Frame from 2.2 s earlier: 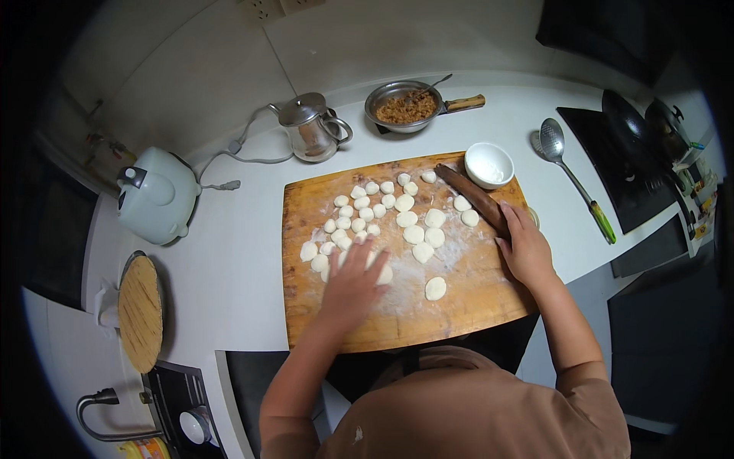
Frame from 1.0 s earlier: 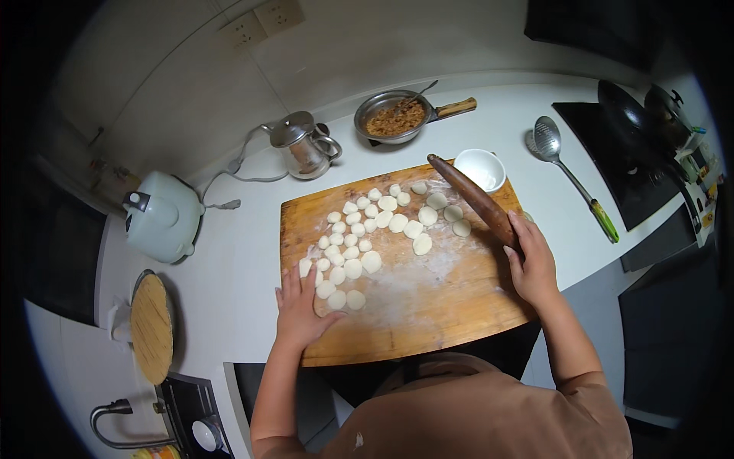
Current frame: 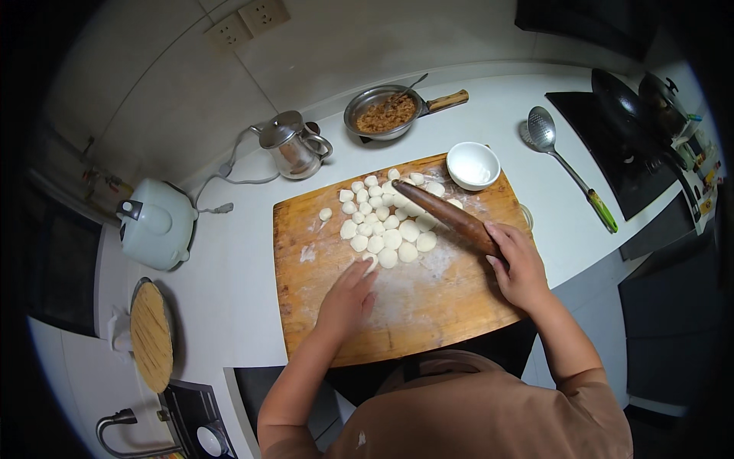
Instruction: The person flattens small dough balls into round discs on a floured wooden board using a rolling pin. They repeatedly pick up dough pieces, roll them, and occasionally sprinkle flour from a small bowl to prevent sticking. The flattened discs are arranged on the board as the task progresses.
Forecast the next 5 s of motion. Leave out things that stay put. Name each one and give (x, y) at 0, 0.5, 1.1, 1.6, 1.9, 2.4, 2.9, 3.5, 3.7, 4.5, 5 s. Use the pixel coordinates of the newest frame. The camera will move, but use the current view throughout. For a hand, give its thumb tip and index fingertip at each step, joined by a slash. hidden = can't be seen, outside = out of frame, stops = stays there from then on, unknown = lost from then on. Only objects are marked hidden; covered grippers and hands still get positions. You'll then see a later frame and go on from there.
wooden rolling pin: (450, 218) (417, 236) (413, 242) (412, 310) (399, 289) (397, 290) (396, 296) (416, 313) (414, 313) (430, 322) (427, 321)
flat dough disc: (369, 262) (400, 315) (406, 308) (403, 306) (401, 305) (401, 305) (402, 307) (404, 309) (400, 306) (407, 299) (398, 301)
left hand: (369, 293)/(374, 272) (395, 318)/(398, 294) (398, 318)/(406, 295) (375, 343)/(361, 297) (369, 301)/(350, 253) (361, 310)/(340, 264) (359, 321)/(344, 285) (398, 301)/(402, 302) (396, 298)/(400, 286) (398, 297)/(398, 282) (387, 328)/(393, 300)
right hand: (494, 259)/(488, 223) (471, 270)/(457, 238) (468, 273)/(454, 243) (431, 322)/(410, 291) (417, 291)/(412, 237) (417, 295)/(407, 243) (417, 301)/(405, 253) (438, 300)/(423, 291) (437, 297)/(423, 290) (468, 319)/(455, 302) (464, 322)/(449, 303)

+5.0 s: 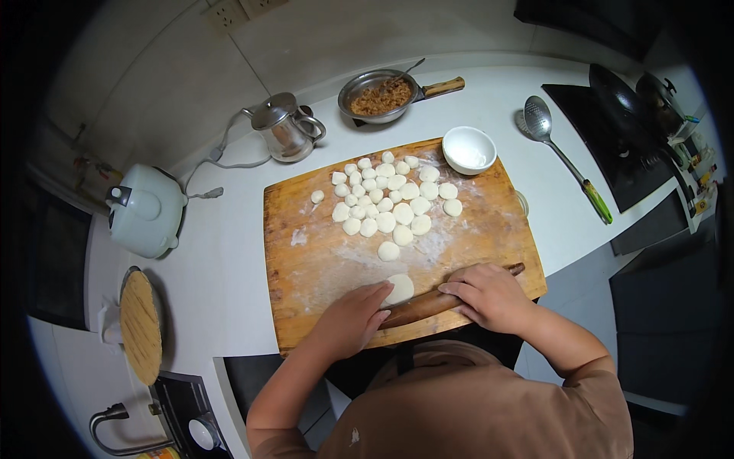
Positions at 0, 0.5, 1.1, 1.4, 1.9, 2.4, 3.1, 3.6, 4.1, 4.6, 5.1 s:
wooden rolling pin: (422, 306) (393, 269) (386, 277) (416, 300) (405, 289) (410, 297) (414, 312) (418, 316) (422, 311) (475, 202) (448, 222)
flat dough disc: (398, 289) (398, 289) (398, 289) (398, 289) (398, 289) (398, 289) (398, 289) (409, 283) (271, 222) (277, 231) (277, 231)
left hand: (381, 314)/(387, 285) (366, 290)/(351, 244) (358, 314)/(338, 273) (399, 320)/(392, 281) (385, 324)/(369, 278) (378, 340)/(366, 294) (380, 284)/(373, 274) (398, 275)/(393, 274) (275, 226)/(273, 222) (380, 226)/(381, 211) (404, 302)/(419, 281)
right hand: (459, 309)/(445, 288) (413, 266)/(410, 221) (409, 278)/(397, 231) (448, 294)/(431, 279) (425, 286)/(405, 254) (438, 321)/(421, 272) (454, 314)/(438, 289) (461, 315)/(444, 296) (460, 310)/(445, 294) (510, 252)/(518, 220) (495, 259)/(498, 227)

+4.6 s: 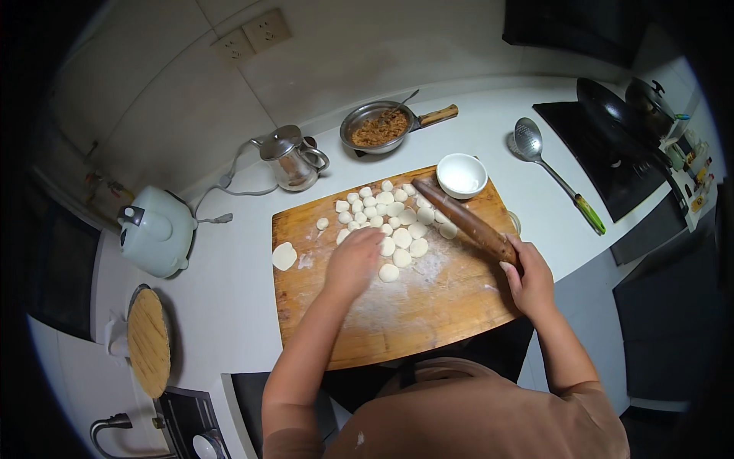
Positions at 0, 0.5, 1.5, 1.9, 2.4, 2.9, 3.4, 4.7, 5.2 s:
wooden rolling pin: (468, 224) (443, 244) (401, 312) (395, 304) (409, 331) (413, 330) (396, 297) (409, 334) (381, 299)
flat dough disc: hidden (423, 288) (393, 300) (393, 300) (402, 308) (404, 311) (404, 311) (385, 313) hidden
left hand: (380, 250)/(381, 236) (405, 321)/(418, 300) (365, 344)/(350, 299) (356, 329)/(347, 291) (398, 303)/(393, 294) (376, 329)/(383, 308) (375, 323)/(361, 275) (374, 315)/(367, 302) (357, 322)/(341, 279)
right hand: (503, 269)/(509, 238) (488, 276)/(489, 246) (428, 324)/(418, 276) (421, 310)/(415, 261) (445, 328)/(426, 314) (449, 329)/(430, 311) (418, 295)/(417, 247) (446, 329)/(425, 316) (400, 295)/(392, 256)

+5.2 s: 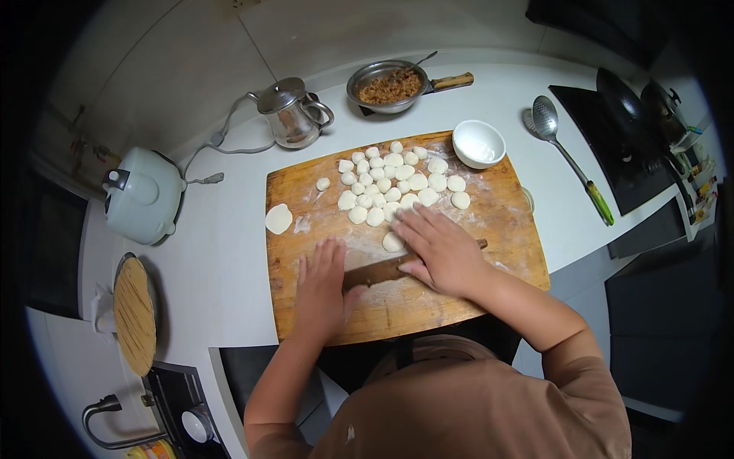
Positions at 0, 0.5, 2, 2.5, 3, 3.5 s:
wooden rolling pin: (384, 271) (376, 277) (407, 311) (407, 291) (391, 261) (411, 306)
flat dough disc: hidden hidden (390, 287) (401, 269) stops
left hand: (355, 294)/(340, 246) (351, 304)/(329, 260) (384, 276)/(387, 263) (367, 311)/(366, 284) (364, 284)/(359, 240) (380, 316)/(382, 286)
right hand: (405, 268)/(400, 224) (397, 273)/(385, 229) (446, 308)/(425, 291) (448, 287)/(431, 271) (416, 264)/(416, 212) (438, 311)/(423, 287)

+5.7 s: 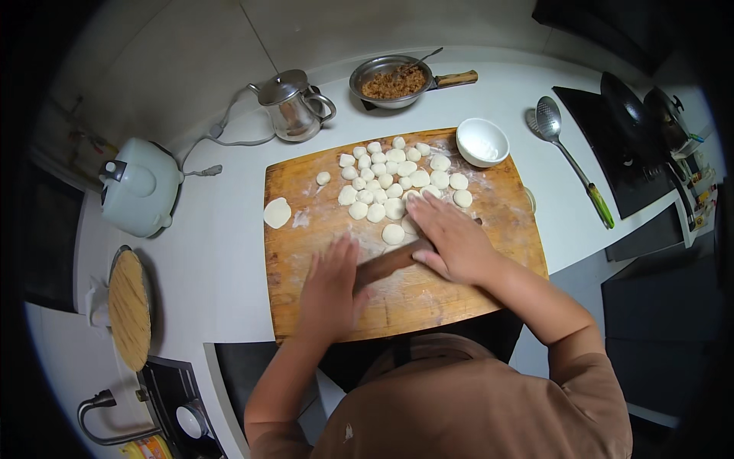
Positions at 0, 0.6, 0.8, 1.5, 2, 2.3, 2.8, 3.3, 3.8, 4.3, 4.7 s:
wooden rolling pin: (388, 263) (419, 286) (415, 289) (400, 302) (358, 256) (374, 289) (423, 303) (550, 201) (533, 211) (533, 202) (533, 202)
small white flour bowl: (483, 142) (483, 142) (483, 142) (483, 142) (483, 142) (483, 142) (483, 142) (483, 142) (483, 142) (471, 142) (415, 179)
flat dough disc: hidden (400, 275) (401, 265) (370, 272) (370, 272) (370, 272) (370, 273) (353, 262) (311, 246) (306, 255) (306, 255)
left hand: (368, 294)/(353, 246) (409, 284)/(399, 265) (393, 267)/(390, 263) (344, 287)/(339, 264) (336, 274)/(318, 237) (349, 276)/(339, 254) (363, 271)/(356, 257) (340, 251)/(338, 238) (322, 233)/(319, 218) (391, 212)/(397, 201) (366, 182)/(385, 175)
right hand: (415, 255)/(412, 204) (435, 287)/(422, 260) (435, 287)/(422, 263) (438, 289)/(423, 271) (387, 249)/(382, 204) (418, 300)/(403, 266) (455, 288)/(441, 271) (518, 222)/(536, 194) (504, 221)/(517, 193) (493, 140)/(490, 125) (435, 161)/(429, 143)

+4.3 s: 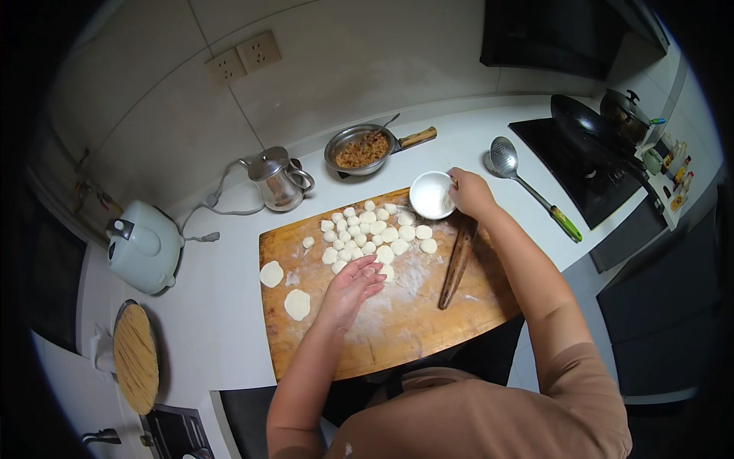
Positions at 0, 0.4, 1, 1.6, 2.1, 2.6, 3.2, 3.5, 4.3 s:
small white flour bowl: (432, 195) (384, 235) (354, 231) (343, 237) (283, 257) (282, 264) (334, 256) (351, 205) (435, 186)
left hand: (367, 266)/(373, 256) (342, 242)/(360, 235) (354, 239)/(331, 217) (318, 236)/(317, 221) (271, 264)/(278, 254) (270, 272)/(276, 261) (312, 253)/(308, 233) (311, 239)/(283, 216) (381, 255)/(363, 227)
right hand: (452, 189)/(449, 176) (400, 218)/(392, 203) (395, 224)/(371, 217) (383, 236)/(361, 227) (353, 225)/(354, 231) (358, 224)/(350, 224) (343, 249)/(346, 241) (368, 210)/(349, 182) (451, 178)/(453, 189)

